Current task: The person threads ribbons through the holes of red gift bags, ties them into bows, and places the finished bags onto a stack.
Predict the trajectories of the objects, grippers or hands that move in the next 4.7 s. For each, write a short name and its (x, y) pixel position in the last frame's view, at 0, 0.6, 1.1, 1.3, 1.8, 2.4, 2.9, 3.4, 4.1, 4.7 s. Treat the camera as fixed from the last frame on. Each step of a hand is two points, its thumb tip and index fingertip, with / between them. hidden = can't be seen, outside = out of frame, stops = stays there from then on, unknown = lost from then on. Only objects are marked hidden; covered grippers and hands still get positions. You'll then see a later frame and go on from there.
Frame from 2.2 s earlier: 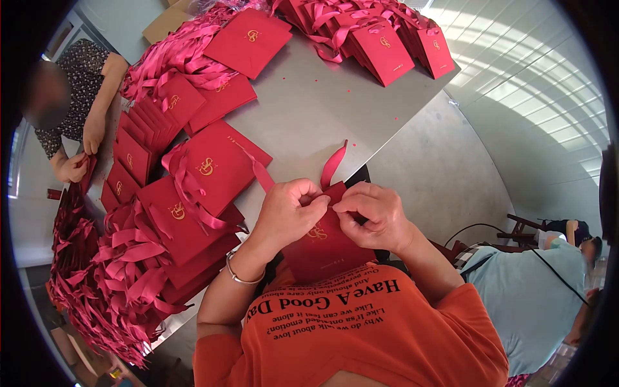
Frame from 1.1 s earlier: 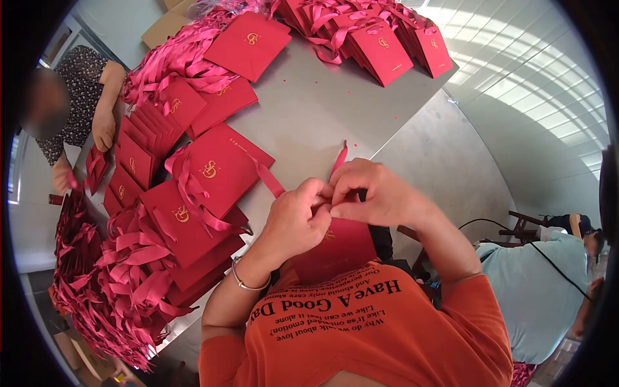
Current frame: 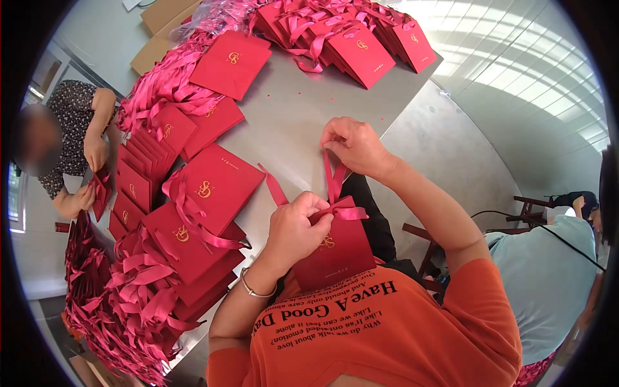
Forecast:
red gift bag with gold logo: (334, 246) (334, 244) (330, 248) (330, 248) (328, 249) (324, 245) (322, 247) (324, 249) (315, 249) (313, 253)
pink satin ribbon: (343, 211) (342, 209) (350, 203) (385, 192) (356, 213) (344, 187) (317, 207) (318, 206) (309, 216) (300, 185)
left hand: (326, 214)/(321, 208) (326, 214)/(319, 205) (325, 209)/(320, 204) (324, 209)/(319, 204) (323, 208)/(317, 205) (301, 215)/(315, 204) (295, 218)/(295, 206) (297, 236)/(295, 218) (300, 228)/(287, 214) (296, 232)/(292, 214)
right hand: (330, 143)/(329, 140) (367, 158)/(367, 158) (375, 177)/(357, 182) (394, 172)/(385, 168) (380, 216)/(383, 200) (358, 174)/(343, 159) (323, 210)/(317, 201) (322, 211)/(318, 203) (317, 221)/(307, 213) (319, 226)/(315, 226)

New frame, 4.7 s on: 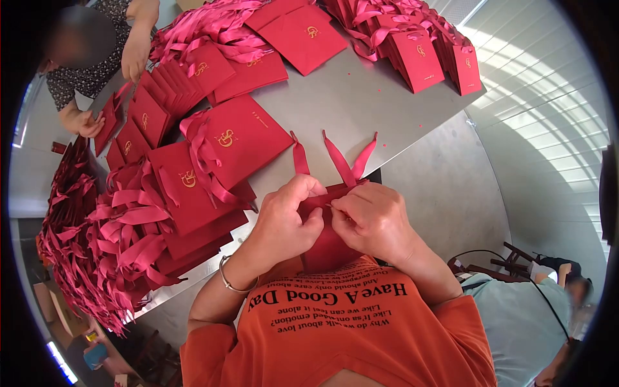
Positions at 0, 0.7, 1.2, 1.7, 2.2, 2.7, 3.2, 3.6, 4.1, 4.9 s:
red gift bag with gold logo: (329, 236) (337, 233) (349, 229) (355, 232) (359, 233) (349, 227) (351, 209) (419, 45) (426, 70) (430, 52)
pink satin ribbon: (337, 163) (353, 193) (356, 200) (360, 207) (348, 209) (341, 197) (344, 178) (419, 15) (423, 48) hidden
left hand: (316, 209)/(318, 190) (317, 204)/(316, 184) (329, 212)/(330, 196) (321, 212)/(330, 204) (322, 216)/(320, 206) (318, 215)/(318, 203) (309, 208)/(303, 187) (333, 195)/(331, 163) (356, 178)/(362, 164) (352, 182)/(360, 168)
right hand: (343, 210)/(341, 208) (341, 193)/(341, 187) (332, 191)/(313, 184) (328, 204)/(306, 198) (323, 179)/(315, 164) (353, 127)/(360, 118) (375, 192)/(369, 184) (447, 33)/(439, 22) (443, 61)/(449, 59) (405, 74)/(443, 61)

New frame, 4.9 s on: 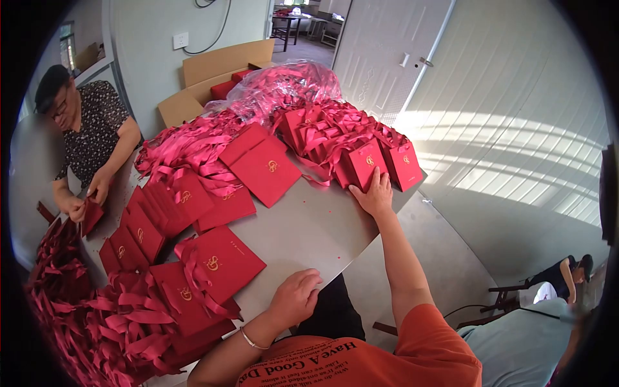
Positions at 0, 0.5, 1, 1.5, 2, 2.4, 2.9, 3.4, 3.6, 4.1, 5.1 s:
red gift bag with gold logo: (267, 171) (267, 171) (270, 170) (303, 239) (297, 250) (279, 248) (291, 258) (309, 285) (309, 309) (304, 330) (309, 332)
pink satin ribbon: hidden hidden hidden hidden hidden (220, 187) (229, 187) (360, 212) (344, 245) (326, 287) (314, 284)
left hand: (315, 290)/(319, 280) (316, 291)/(320, 281) (308, 286)/(310, 275) (288, 272)/(281, 250) (284, 274)/(280, 268) (269, 273)/(263, 268) (275, 280)/(271, 278) (293, 284)/(284, 283) (295, 288)/(294, 279) (296, 307)/(297, 304) (312, 310)/(306, 299)
right hand: (350, 190)/(381, 168) (319, 196)/(337, 168) (269, 197)/(277, 184) (316, 269)/(301, 263) (316, 280)/(303, 274) (234, 188)/(232, 183) (249, 191)/(251, 189) (410, 204)/(402, 167) (348, 228)/(340, 211) (333, 288)/(324, 278) (317, 284)/(312, 283)

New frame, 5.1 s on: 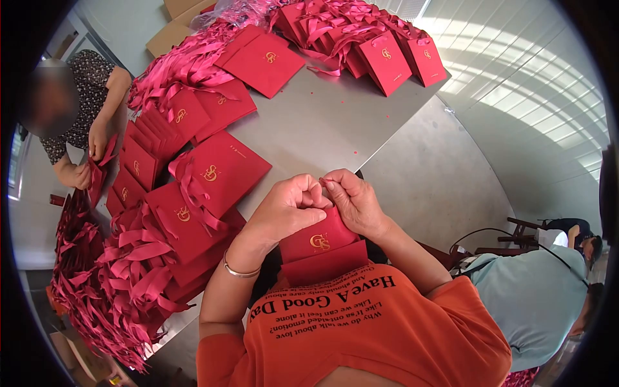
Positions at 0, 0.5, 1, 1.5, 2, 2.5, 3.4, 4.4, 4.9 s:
pink satin ribbon: (325, 184) (348, 183) (335, 205) (339, 213) (329, 205) (347, 209) (340, 210) (374, 181) (313, 192)
left hand: (323, 215)/(315, 201) (327, 210)/(320, 208) (321, 214)/(326, 212) (317, 211)/(325, 210) (315, 212)/(320, 207) (326, 213)/(325, 210) (323, 209)/(320, 207) (317, 201)/(313, 199) (303, 205)/(311, 199)
right hand: (329, 183)/(323, 182) (354, 180)/(346, 175) (342, 207)/(340, 199) (345, 216)/(344, 212) (336, 207)/(336, 205) (336, 194)/(327, 193) (335, 152)/(338, 147) (424, 154)/(408, 142) (320, 198)/(318, 184)

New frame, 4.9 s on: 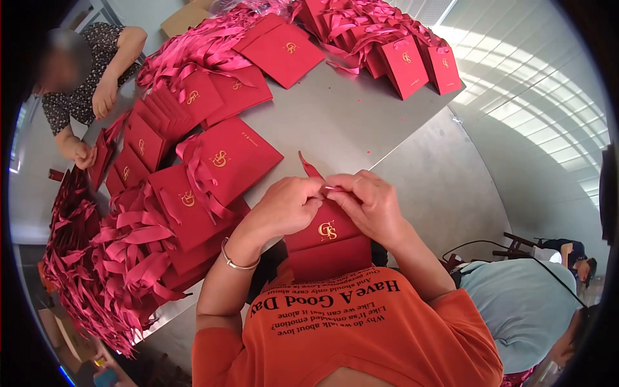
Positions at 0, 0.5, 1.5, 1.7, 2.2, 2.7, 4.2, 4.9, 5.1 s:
red gift bag with gold logo: (328, 238) (340, 237) (343, 237) (341, 237) (342, 238) (340, 236) (320, 250) (346, 241) (349, 241)
pink satin ribbon: (327, 188) (343, 186) (341, 192) (342, 189) (340, 192) (349, 195) (327, 179) (373, 220) (375, 224)
left hand: (314, 200)/(322, 194) (324, 203)/(329, 194) (333, 206)/(320, 198) (328, 206)/(323, 198) (330, 209)/(326, 198) (333, 215)/(333, 201) (317, 207)/(324, 204) (320, 218)/(333, 209) (325, 222)/(336, 212)
right hand: (333, 195)/(333, 180) (356, 196)/(353, 187) (349, 198)/(348, 190) (353, 197)/(352, 190) (348, 197)/(349, 190) (357, 205)/(355, 194) (330, 216)/(335, 216) (334, 208)/(321, 196) (334, 214)/(317, 202)

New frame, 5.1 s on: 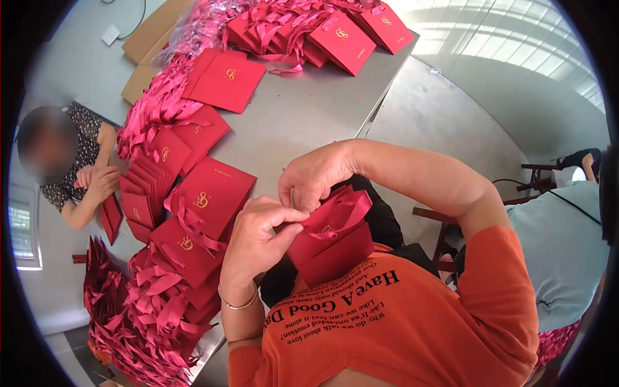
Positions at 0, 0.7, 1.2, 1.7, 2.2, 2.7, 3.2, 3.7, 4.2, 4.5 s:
red gift bag with gold logo: (331, 238) (334, 239) (328, 241) (326, 240) (325, 236) (295, 203) (295, 203) (289, 205) stops
pink satin ribbon: (352, 213) (344, 210) (320, 219) (304, 211) (303, 205) (304, 161) (300, 160) (304, 155) stops
left hand: (299, 227)/(304, 215) (309, 230)/(304, 225) (290, 226)/(282, 228) (295, 229)/(283, 230) (294, 227)/(281, 215) (318, 207)/(292, 177) (317, 213)/(290, 180) (314, 216)/(286, 183) stops
right hand: (309, 216)/(293, 209) (303, 214)/(289, 204) (288, 216)/(284, 199) (280, 157)/(277, 150) (332, 196)/(335, 190) (328, 182)/(332, 170) (308, 150)/(299, 138) (334, 120)/(332, 109) (334, 165)/(329, 160) (324, 166)/(321, 161)

